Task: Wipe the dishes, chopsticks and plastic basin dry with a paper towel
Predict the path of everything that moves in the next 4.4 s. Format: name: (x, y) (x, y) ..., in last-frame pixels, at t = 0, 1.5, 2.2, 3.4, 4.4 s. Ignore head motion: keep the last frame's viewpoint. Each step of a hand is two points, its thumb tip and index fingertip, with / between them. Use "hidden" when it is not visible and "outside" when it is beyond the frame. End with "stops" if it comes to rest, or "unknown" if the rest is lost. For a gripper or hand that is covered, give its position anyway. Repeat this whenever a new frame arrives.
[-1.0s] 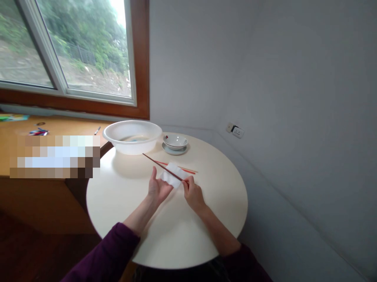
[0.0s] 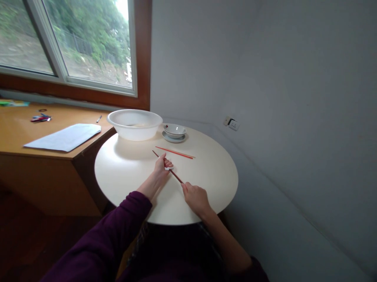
white paper towel: (168, 168) (181, 165) (176, 164) (168, 165) (163, 158)
dark brown chopstick: (171, 172) (210, 147) (168, 151) (182, 185) (178, 164)
left hand: (168, 152)/(164, 161) (183, 160)/(186, 155) (177, 153)/(175, 157) (175, 156)/(169, 158) (156, 150)/(156, 154)
right hand: (184, 184)/(186, 189) (188, 158)/(186, 160) (182, 167)/(180, 167) (198, 203)/(197, 208) (193, 168)/(191, 169)

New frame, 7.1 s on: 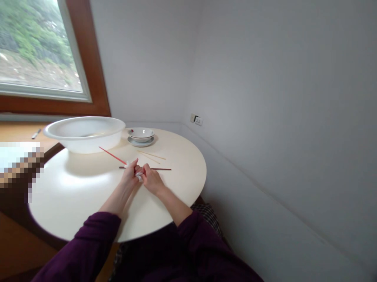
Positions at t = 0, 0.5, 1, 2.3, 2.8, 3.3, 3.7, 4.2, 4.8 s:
white paper towel: (140, 175) (130, 171) (139, 167) (139, 173) (134, 172) (128, 168) (119, 170) (120, 171) (126, 171)
red chopstick: (122, 161) (148, 182) (153, 170) (125, 161) (143, 183) (146, 185) (144, 154) (143, 170) (146, 172)
left hand: (139, 160)/(133, 168) (131, 158)/(122, 164) (141, 159)/(138, 161) (142, 161)/(133, 167) (137, 162)/(128, 166) (133, 160)/(126, 163) (118, 160)/(110, 166) (110, 163)/(105, 169) (118, 161)/(113, 169)
right hand: (144, 174)/(142, 172) (166, 192)/(167, 197) (160, 171)/(157, 172) (147, 176)/(144, 175) (152, 192)/(154, 195) (159, 194)/(162, 199) (169, 160)/(166, 167) (165, 170)/(162, 174) (163, 171)/(163, 171)

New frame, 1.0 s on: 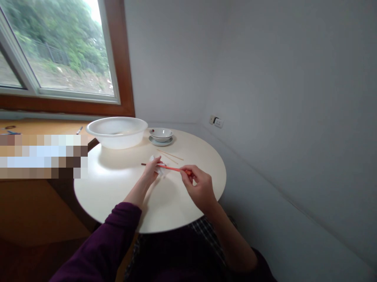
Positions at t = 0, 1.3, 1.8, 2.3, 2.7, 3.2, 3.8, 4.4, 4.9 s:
white paper towel: (158, 165) (159, 171) (154, 170) (149, 165) (141, 166) (141, 167) (146, 167) (156, 161) (151, 158)
red chopstick: (175, 169) (147, 158) (162, 181) (165, 183) (165, 152) (162, 169) stops
left hand: (161, 157)/(158, 159) (162, 159)/(153, 165) (156, 160)/(149, 163) (154, 157)/(147, 160) (140, 156)/(134, 162) (134, 159)/(129, 164) (141, 158)/(136, 164) (151, 152)/(155, 155) (153, 156)/(153, 153)
right hand: (181, 171)/(178, 172) (165, 175)/(163, 173) (170, 191)/(171, 194) (179, 193)/(180, 198) (188, 161)/(185, 167) (182, 171)/(179, 174) (181, 171)/(180, 172) (160, 169)/(155, 165) (159, 162)/(157, 159)

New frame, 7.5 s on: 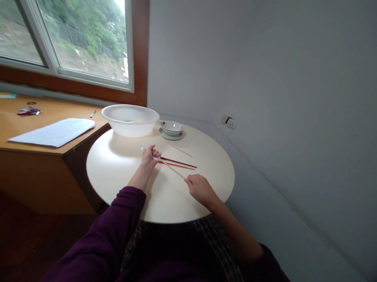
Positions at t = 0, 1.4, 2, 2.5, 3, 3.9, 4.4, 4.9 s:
white paper towel: (154, 156) (171, 151) (165, 161) (161, 159) (153, 153) (145, 156) (148, 154) (151, 152)
pale bamboo chopstick: (171, 168) (184, 145) (161, 152) (173, 171) (178, 160) (168, 164) (174, 165) (174, 165)
left hand: (156, 145)/(149, 150) (171, 149)/(176, 148) (167, 145)/(160, 153) (165, 145)/(156, 151) (155, 143)/(149, 147) (136, 146)/(137, 149) (143, 147)/(138, 152) (148, 146)/(144, 147)
right hand: (186, 179)/(187, 185) (173, 156)/(171, 157) (172, 169)/(170, 169) (182, 182)/(182, 186) (195, 164)/(196, 170) (180, 162)/(181, 164) (188, 155)/(188, 155) (189, 156)/(189, 155)

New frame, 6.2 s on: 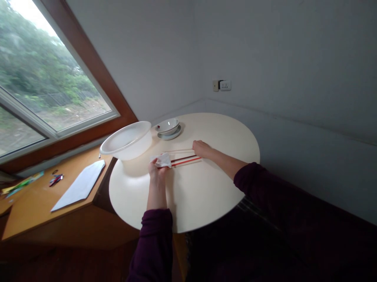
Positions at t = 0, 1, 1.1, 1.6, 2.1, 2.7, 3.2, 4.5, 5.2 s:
white paper towel: (163, 161) (168, 160) (168, 161) (167, 167) (166, 166) (167, 166) (167, 165) (173, 161) (176, 160)
pale bamboo chopstick: (180, 150) (156, 157) (154, 161) (158, 164) (177, 168) (183, 167) (185, 164) (190, 156) (190, 152)
left hand: (158, 158)/(157, 154) (162, 153)/(162, 156) (161, 152)/(159, 161) (158, 154)/(157, 165) (155, 156)/(154, 166) (158, 156)/(156, 166) (157, 159)/(157, 168) (165, 155)/(166, 156) (167, 155)/(171, 153)
right hand: (196, 152)/(193, 151) (175, 159)/(174, 160) (174, 161)/(174, 161) (177, 166)/(178, 170) (194, 168)/(199, 174) (201, 149)/(211, 155) (201, 148)/(205, 151) (189, 154)/(188, 155) (189, 149)/(188, 152)

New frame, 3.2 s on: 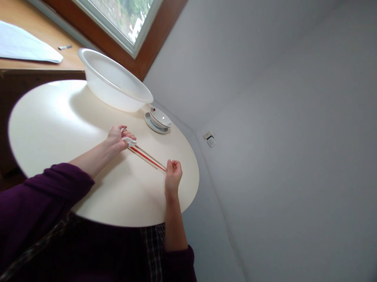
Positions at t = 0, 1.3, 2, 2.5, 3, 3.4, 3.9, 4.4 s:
white paper towel: (130, 141) (138, 144) (141, 146) (147, 146) (147, 144) (147, 144) (138, 147) (135, 147)
pale bamboo chopstick: (147, 157) (166, 159) (169, 157) (172, 154) (178, 154) (157, 140) (136, 145) (141, 154)
left hand: (129, 128)/(118, 133) (139, 133)/(138, 134) (140, 134)/(143, 137) (147, 137)/(151, 138) (147, 141)/(151, 136) (144, 146)/(152, 136) (143, 135)/(134, 138) (137, 131)/(131, 132)
right hand: (170, 160)/(170, 165) (159, 155)/(156, 153) (163, 152)/(158, 152) (169, 151)/(165, 151) (176, 151)/(171, 153) (159, 150)/(153, 155) (144, 152)/(140, 155) (148, 156)/(145, 163)

